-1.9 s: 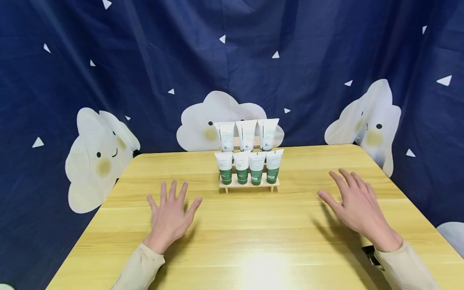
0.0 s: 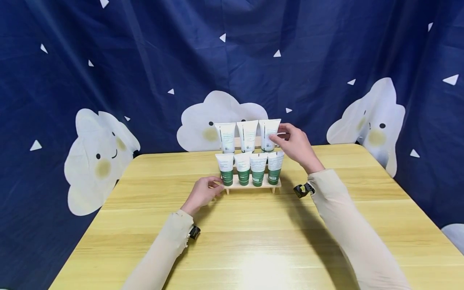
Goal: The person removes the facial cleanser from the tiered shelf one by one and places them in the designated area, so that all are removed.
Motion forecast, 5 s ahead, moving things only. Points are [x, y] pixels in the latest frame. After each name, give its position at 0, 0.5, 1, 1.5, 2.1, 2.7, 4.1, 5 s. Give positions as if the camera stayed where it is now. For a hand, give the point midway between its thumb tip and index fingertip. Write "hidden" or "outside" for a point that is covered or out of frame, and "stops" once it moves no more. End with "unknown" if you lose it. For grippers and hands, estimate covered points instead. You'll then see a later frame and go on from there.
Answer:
white cleanser tube with green cap: [269, 136] [269, 137] [268, 137] [268, 138] [270, 138] [287, 137] [295, 167] [290, 173]
right hand: [272, 131] [271, 133] [277, 125] [271, 129] [270, 129] [289, 123] [294, 150] [291, 157]

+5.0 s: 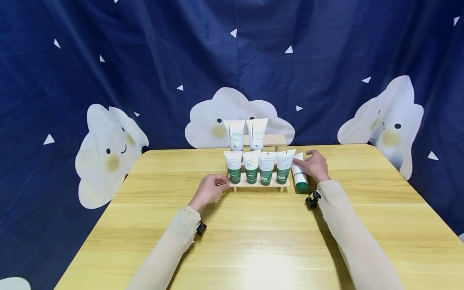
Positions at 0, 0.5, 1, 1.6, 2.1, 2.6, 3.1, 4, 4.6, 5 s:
white cleanser tube with green cap: [257, 135] [257, 135] [257, 135] [257, 135] [257, 135] [257, 135] [264, 134] [309, 127] [328, 143] [327, 155]
right hand: [301, 157] [302, 160] [305, 139] [279, 128] [263, 123] [261, 126] [270, 124] [324, 114] [342, 125] [338, 137]

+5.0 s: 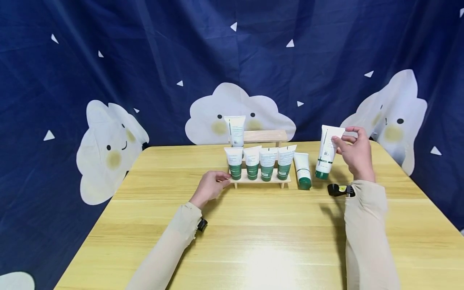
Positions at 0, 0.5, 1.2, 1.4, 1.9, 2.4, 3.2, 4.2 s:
white cleanser tube with green cap: [328, 151] [321, 164] [315, 173] stops
right hand: [339, 133] [328, 149] [320, 158] [320, 159] [319, 160] [317, 136] [262, 122] [237, 126]

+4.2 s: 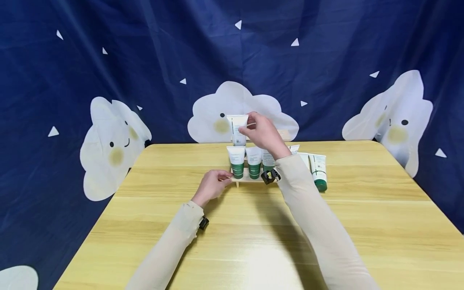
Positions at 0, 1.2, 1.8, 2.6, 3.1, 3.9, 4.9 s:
white cleanser tube with green cap: [304, 160] [304, 160] [304, 160] [304, 160] [304, 160] [304, 160] [299, 171]
white cleanser tube with green cap: [239, 131] [269, 122] [309, 123] [343, 141] [342, 165] [334, 176] [328, 175]
right hand: [240, 125] [275, 111] [320, 112] [356, 128] [353, 145] [345, 163] [336, 164]

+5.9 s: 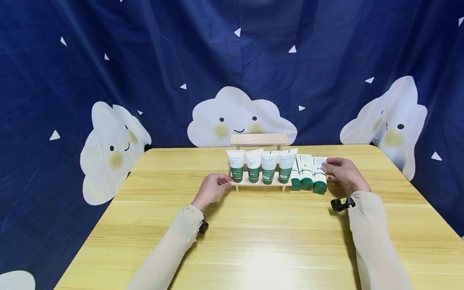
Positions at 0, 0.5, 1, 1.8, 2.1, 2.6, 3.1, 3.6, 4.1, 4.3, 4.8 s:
short green and white cleanser tube: [286, 166] [286, 166] [286, 166] [286, 166] [286, 166] [292, 163] [312, 155] [334, 150] [342, 155] [342, 159] [336, 170]
right hand: [324, 162] [327, 143] [310, 146] [292, 163] [292, 164] [298, 160] [318, 153] [340, 149] [351, 150] [350, 154] [341, 164]

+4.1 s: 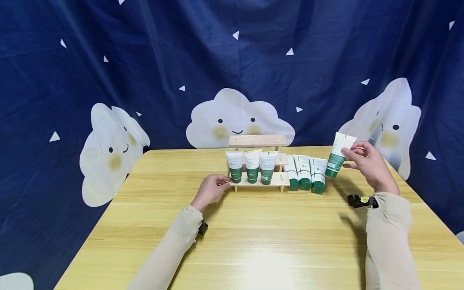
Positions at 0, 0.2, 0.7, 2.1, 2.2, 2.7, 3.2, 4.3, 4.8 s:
short green and white cleanser tube: [339, 155] [339, 158] [333, 170] [330, 177] stops
right hand: [348, 150] [347, 154] [338, 164] [336, 168] [336, 166] [339, 152] [328, 146] [278, 159] [271, 169]

